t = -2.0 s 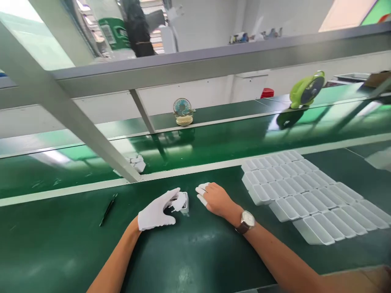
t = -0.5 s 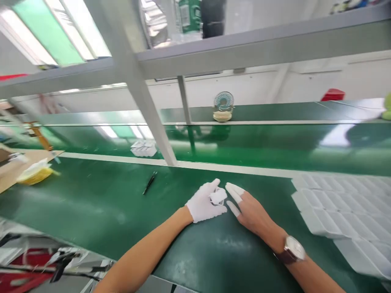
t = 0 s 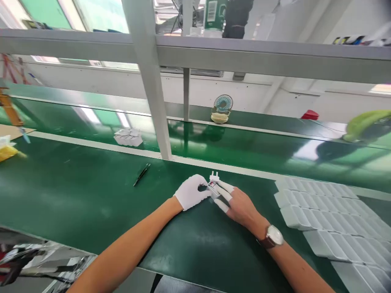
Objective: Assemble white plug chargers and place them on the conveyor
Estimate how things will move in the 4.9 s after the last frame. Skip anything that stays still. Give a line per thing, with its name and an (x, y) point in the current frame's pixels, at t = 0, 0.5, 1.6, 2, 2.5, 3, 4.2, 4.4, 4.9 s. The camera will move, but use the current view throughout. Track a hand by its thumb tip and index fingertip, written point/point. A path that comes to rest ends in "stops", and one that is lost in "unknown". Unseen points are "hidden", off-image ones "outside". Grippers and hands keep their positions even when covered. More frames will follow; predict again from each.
left hand: (209, 192)/(207, 186) (213, 188)/(213, 186) (215, 192)/(215, 194) (216, 197)/(216, 191) (216, 193)/(214, 192) (214, 193)/(212, 197) (212, 190)/(211, 189) (214, 196)/(214, 178) (217, 197)/(218, 177)
right hand: (219, 200)/(214, 186) (219, 197)/(214, 188) (226, 195)/(220, 183) (226, 200)/(219, 198) (227, 196)/(220, 195) (225, 196)/(223, 203) (221, 193)/(213, 185) (223, 187)/(219, 181) (226, 184)/(217, 184)

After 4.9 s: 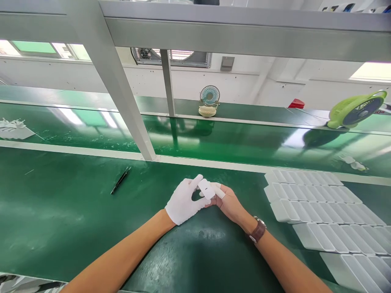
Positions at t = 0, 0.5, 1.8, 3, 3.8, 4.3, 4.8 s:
white plug charger: (206, 190) (208, 192) (204, 186) (204, 188) (201, 191) (191, 173) (186, 141)
left hand: (204, 199)/(203, 178) (207, 201)/(211, 184) (204, 198)/(201, 177) (204, 196)/(205, 188) (201, 200)/(196, 191) (192, 171)/(188, 167) (186, 142)/(182, 141)
right hand: (212, 186)/(203, 185) (211, 187)/(202, 185) (214, 186)/(208, 182) (211, 195)/(207, 184) (216, 201)/(207, 198) (209, 199)/(204, 189) (210, 198)/(207, 194)

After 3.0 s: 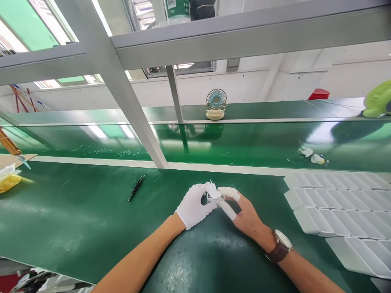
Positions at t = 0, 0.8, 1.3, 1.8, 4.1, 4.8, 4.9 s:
white plug charger: (213, 195) (211, 197) (200, 179) (194, 146) hidden (95, 149) (95, 149)
white charger housing: hidden hidden hidden hidden (290, 193) (207, 186) (208, 187)
circuit board with white plug cap: (313, 156) (313, 156) (313, 156) (313, 156) (291, 214) (254, 199) (252, 199)
left hand: (216, 203)/(216, 194) (214, 206)/(208, 198) (203, 177)/(199, 172) (195, 147)/(191, 146) (286, 199)/(279, 203) (209, 193)/(211, 197) (211, 196)/(211, 201)
right hand: (223, 202)/(218, 190) (230, 208)/(220, 204) (222, 205)/(216, 195) (222, 205)/(220, 200) (214, 224)/(214, 224) (265, 199)/(255, 180) (269, 213)/(258, 189)

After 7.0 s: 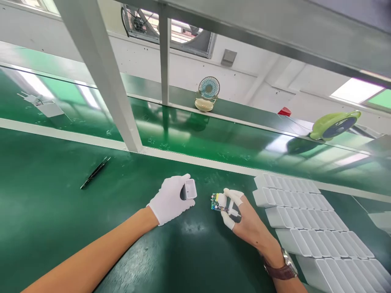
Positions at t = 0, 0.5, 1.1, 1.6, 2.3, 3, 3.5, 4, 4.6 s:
white charger housing: (189, 190) (193, 196) (195, 200) (194, 200) (196, 201) (198, 204) (199, 195) stops
circuit board with white plug cap: (221, 203) (207, 200) (209, 204) (209, 205) (210, 205) (208, 209) (204, 191) (199, 189) (194, 190)
left hand: (189, 201)/(188, 177) (191, 205)/(194, 180) (189, 206)/(200, 185) (190, 205)/(203, 186) (192, 205)/(205, 191) (196, 214)/(201, 200) (196, 200)/(197, 184) (199, 192)/(198, 184) (197, 197)/(195, 186)
right hand: (227, 212)/(224, 190) (217, 209)/(217, 191) (216, 215)/(215, 196) (217, 216)/(215, 196) (216, 216)/(216, 197) (208, 219)/(215, 192) (216, 208)/(212, 194) (211, 210)/(201, 198) (208, 209)/(200, 197)

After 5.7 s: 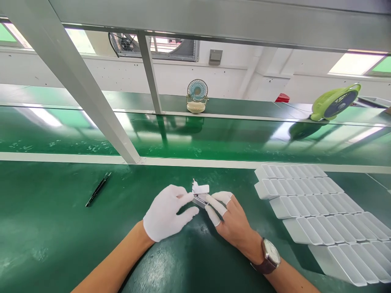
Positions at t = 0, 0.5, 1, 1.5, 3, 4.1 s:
left hand: (194, 206)/(193, 201) (195, 207)/(198, 207) (192, 205)/(195, 207) (191, 205)/(196, 202) (194, 198)/(201, 184) (192, 201)/(202, 186)
right hand: (211, 208)/(206, 196) (209, 212)/(205, 214) (210, 212)/(200, 204) (209, 209)/(201, 208) (206, 205)/(200, 190) (208, 204)/(207, 193)

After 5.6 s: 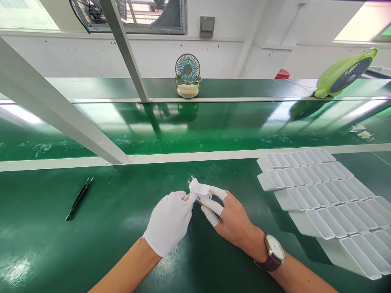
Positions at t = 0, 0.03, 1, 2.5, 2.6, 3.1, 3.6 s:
white charger housing: (200, 198) (200, 197) (200, 198) (201, 199) (204, 196) (197, 216) (197, 216)
circuit board with white plug cap: (199, 188) (199, 188) (199, 189) (199, 181) (207, 177) hidden hidden
left hand: (186, 203)/(192, 200) (186, 203)/(192, 200) (189, 205)/(196, 199) (198, 208)/(192, 183) (202, 215)/(190, 184) (204, 222)/(199, 212) (203, 219)/(199, 208)
right hand: (208, 208)/(198, 197) (208, 208)/(198, 197) (210, 208)/(198, 198) (209, 203)/(206, 185) (212, 199)/(207, 183) (202, 211)/(191, 208) (202, 211)/(191, 206)

